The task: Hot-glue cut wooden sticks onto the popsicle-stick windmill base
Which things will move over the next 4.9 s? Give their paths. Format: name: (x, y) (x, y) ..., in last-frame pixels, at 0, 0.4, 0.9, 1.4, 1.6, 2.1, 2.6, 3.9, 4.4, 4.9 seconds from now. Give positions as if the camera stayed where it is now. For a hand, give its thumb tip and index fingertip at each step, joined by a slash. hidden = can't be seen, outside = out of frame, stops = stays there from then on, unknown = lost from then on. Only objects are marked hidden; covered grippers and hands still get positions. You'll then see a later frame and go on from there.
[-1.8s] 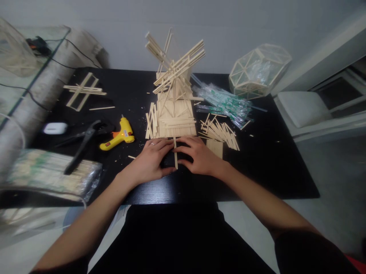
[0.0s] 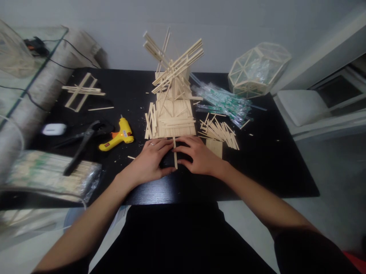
left hand: (174, 167)/(176, 145) (173, 167)/(175, 145) (173, 167)/(176, 145) (174, 167)/(177, 145) (174, 167)/(177, 145) (173, 167)/(176, 145) (174, 167)/(177, 145) (173, 169)/(175, 144) (174, 163)/(174, 157) (175, 159)/(168, 159)
right hand: (180, 160)/(173, 152) (180, 160)/(173, 152) (180, 160)/(172, 152) (180, 160)/(173, 152) (180, 160)/(172, 153) (180, 160)/(172, 153) (180, 160)/(172, 153) (180, 159)/(173, 151) (188, 142)/(179, 145) (188, 139)/(183, 138)

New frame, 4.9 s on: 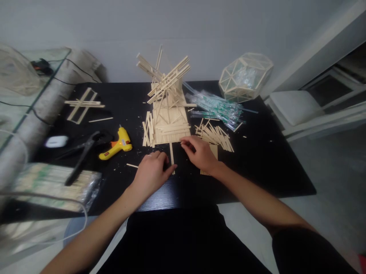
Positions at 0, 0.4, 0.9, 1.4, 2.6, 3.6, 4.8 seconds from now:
short double wooden stick: (172, 158) (172, 163) (172, 155) (173, 163) (176, 159) (179, 163) (183, 165)
black cutting shears: (86, 148) (86, 148) (86, 148) (86, 148) (85, 151) (154, 139) (158, 144)
left hand: (173, 165)/(166, 165) (164, 172)/(163, 173) (163, 164)/(161, 166) (169, 159)/(168, 158) (97, 161)/(76, 144) (170, 159)/(164, 148) (171, 158)/(168, 153)
right hand: (184, 145)/(179, 143) (187, 142)/(183, 134) (187, 137)/(184, 135) (172, 168)/(170, 165) (171, 160)/(172, 162) (174, 159)/(174, 162) (175, 159)/(175, 164)

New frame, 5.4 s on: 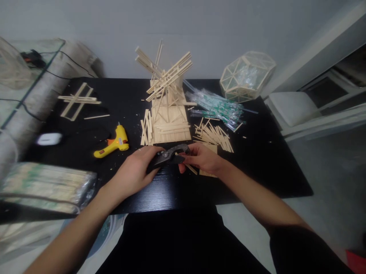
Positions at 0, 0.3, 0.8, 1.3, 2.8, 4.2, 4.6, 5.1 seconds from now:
short double wooden stick: (188, 166) (189, 167) (190, 168) (190, 168) (189, 171) (183, 151) (184, 148) (185, 148)
black cutting shears: (169, 155) (169, 156) (169, 156) (169, 154) (167, 157) (166, 146) (169, 148) (170, 149)
left hand: (158, 163)/(164, 154) (158, 164)/(165, 155) (154, 166)/(162, 161) (154, 164)/(159, 162) (151, 164)/(160, 159) (161, 156)/(157, 158) (166, 157)/(162, 159) (161, 159)/(161, 157)
right hand: (179, 160)/(181, 166) (179, 161)/(181, 168) (179, 158)/(182, 166) (180, 158)/(181, 163) (179, 163)/(180, 170) (179, 151)/(176, 149) (184, 148)/(179, 149) (183, 150)/(179, 151)

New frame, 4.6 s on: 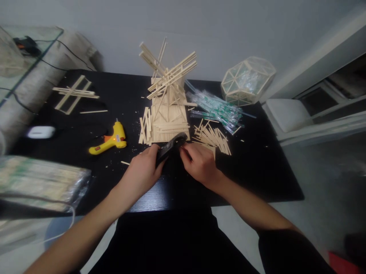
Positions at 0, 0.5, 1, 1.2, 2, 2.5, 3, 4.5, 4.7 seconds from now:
short double wooden stick: (183, 148) (184, 149) (181, 148) (180, 149) (181, 148) (180, 149) hidden (192, 175) (194, 178)
left hand: (164, 156)/(160, 158) (159, 159)/(158, 156) (157, 160)/(158, 156) (155, 160)/(157, 159) (154, 161)/(156, 159) (154, 162)/(157, 160) (154, 166)/(156, 165) (155, 161)/(159, 149) (155, 161)/(159, 151)
right hand: (183, 148)/(178, 149) (182, 150)/(178, 152) (179, 153)/(178, 160) (179, 154)/(178, 161) (179, 153)/(179, 159) (177, 154)/(177, 160) (184, 150)/(179, 154) (183, 158)/(181, 163) (184, 159)/(181, 164)

